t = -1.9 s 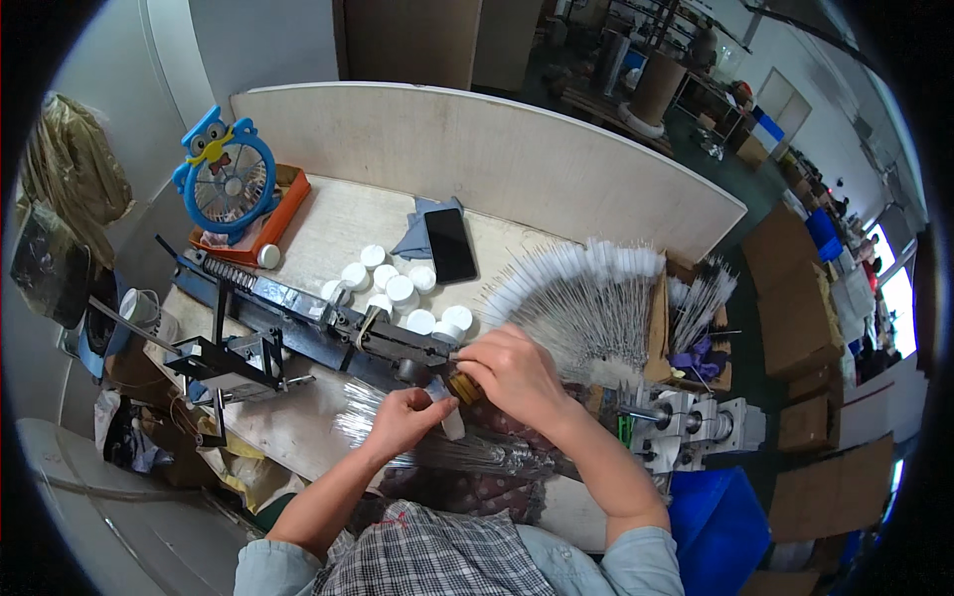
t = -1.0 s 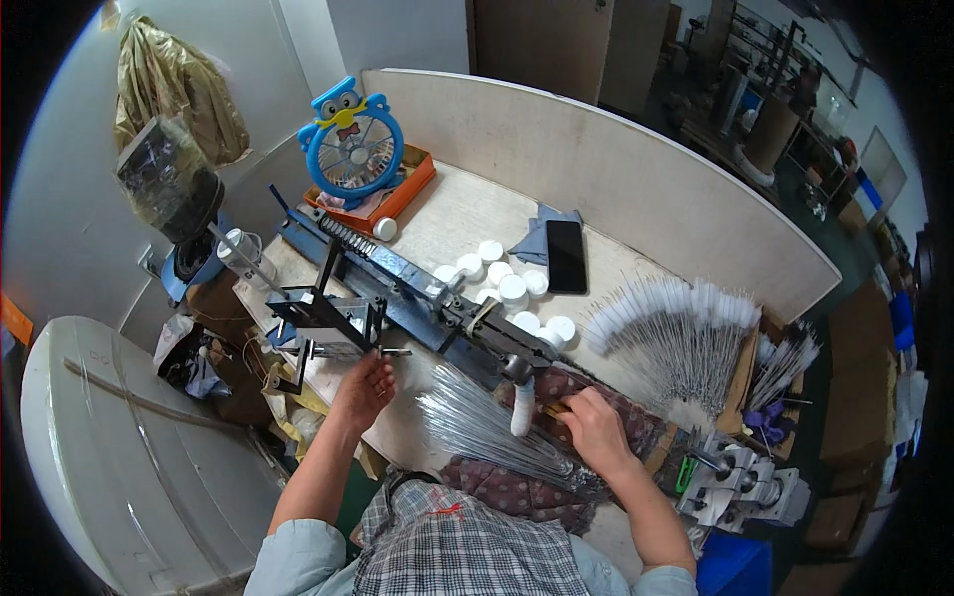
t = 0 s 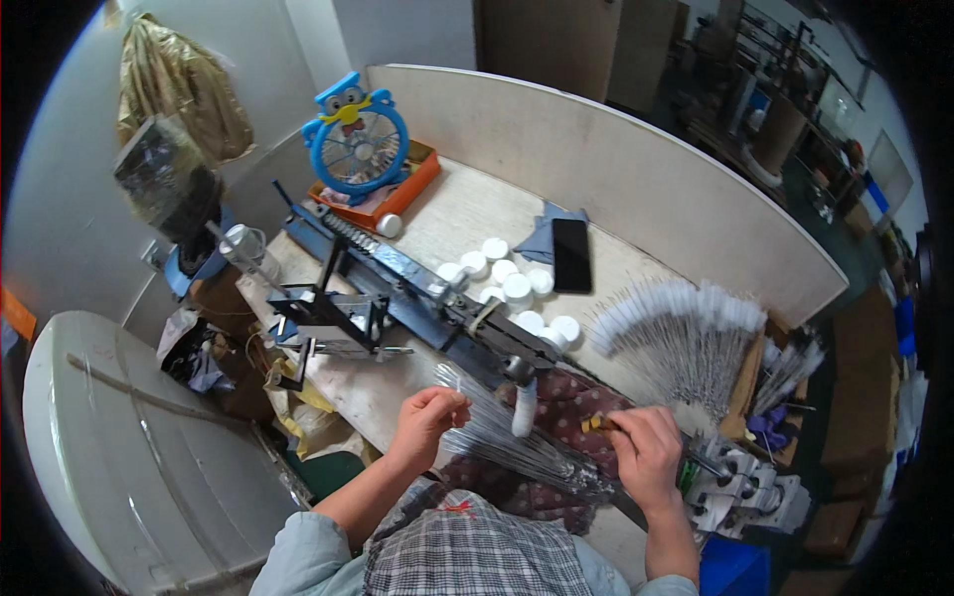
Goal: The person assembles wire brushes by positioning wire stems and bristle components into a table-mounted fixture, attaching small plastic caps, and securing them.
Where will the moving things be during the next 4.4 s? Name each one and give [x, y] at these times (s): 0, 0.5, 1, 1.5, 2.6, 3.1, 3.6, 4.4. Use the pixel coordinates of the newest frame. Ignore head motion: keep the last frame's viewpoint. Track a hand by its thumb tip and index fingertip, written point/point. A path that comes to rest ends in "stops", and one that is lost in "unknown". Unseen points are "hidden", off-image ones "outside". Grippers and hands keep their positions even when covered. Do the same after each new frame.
yellow bristle clip: [595, 423] [557, 432] [557, 429] [558, 429] [524, 424] stops
black metal dispenser lever: [304, 362] [304, 362] [304, 362] [304, 362] [304, 362] [304, 362] [303, 335] [302, 334]
left hand: [455, 397]/[461, 402] [380, 371]/[383, 370] [394, 359]/[401, 366] [377, 382]/[387, 391] [334, 432]/[332, 433] [332, 421]/[320, 409] [328, 382]/[312, 371] [316, 374]/[312, 372]
right hand: [615, 433]/[619, 418] [572, 438]/[575, 429] [573, 434]/[577, 425] [571, 435]/[576, 425] [429, 394]/[421, 376] [414, 356]/[413, 353] [403, 360]/[400, 348] [410, 349]/[410, 342]

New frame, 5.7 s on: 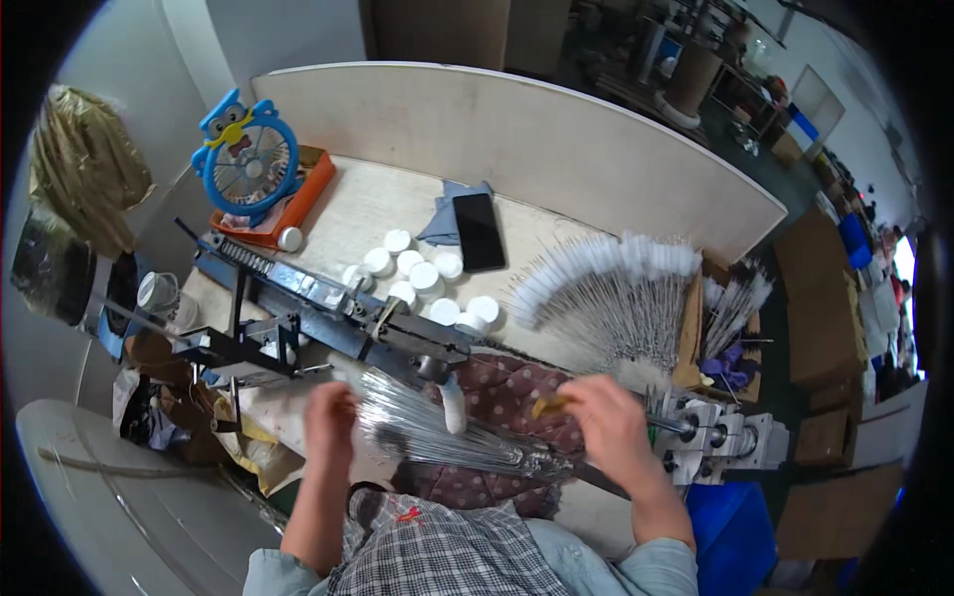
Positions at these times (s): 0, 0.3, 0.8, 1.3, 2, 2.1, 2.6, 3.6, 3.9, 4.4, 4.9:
yellow bristle clip: [549, 404] [563, 392] [505, 358] [502, 375] hidden hidden hidden hidden [512, 372] [486, 383] [486, 383]
white bristle tuft: hidden [539, 381] [497, 363] [488, 367] [490, 368] [490, 368] [493, 369] [496, 369] [503, 376] [512, 374] [512, 374]
left hand: [332, 387]/[338, 388] [528, 387]/[537, 393] [486, 374]/[497, 377] [461, 362]/[498, 375] [483, 373]/[494, 370] [475, 373]/[492, 373] [485, 377]/[496, 377] [480, 368]/[492, 378] [440, 367]/[485, 370] [279, 399]/[290, 395] [271, 409]/[281, 407]
right hand: [559, 416]/[556, 399] [577, 398]/[577, 384] [514, 365]/[517, 357] [493, 386]/[502, 355] [501, 388]/[503, 362] [495, 383]/[499, 355] [511, 389]/[515, 366] [523, 391]/[529, 370] [534, 406]/[539, 390] [521, 443]/[524, 434] [521, 447]/[523, 435]

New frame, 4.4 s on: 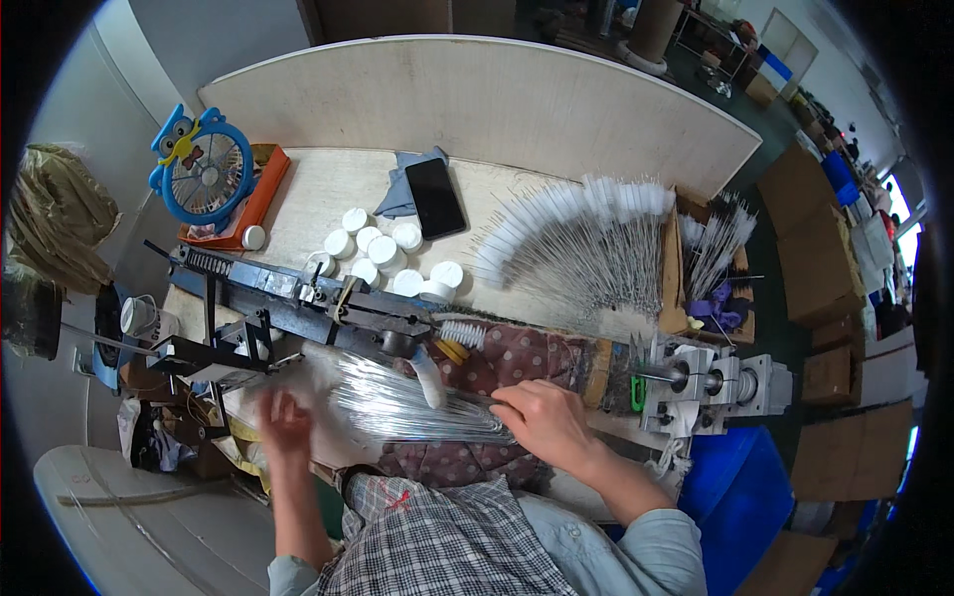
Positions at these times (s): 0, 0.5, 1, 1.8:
white-handled fixture lever: [429, 380] [429, 380] [459, 390] [362, 365]
wire brush stem: [552, 355] [552, 355] [552, 355] [595, 363]
left hand: [262, 398]/[272, 393] [258, 410]/[268, 407] [465, 367]/[473, 373] [579, 386]/[585, 358]
right hand: [498, 408]/[500, 398] [501, 412]/[502, 399] [546, 411]/[544, 403] [574, 429]/[577, 410]

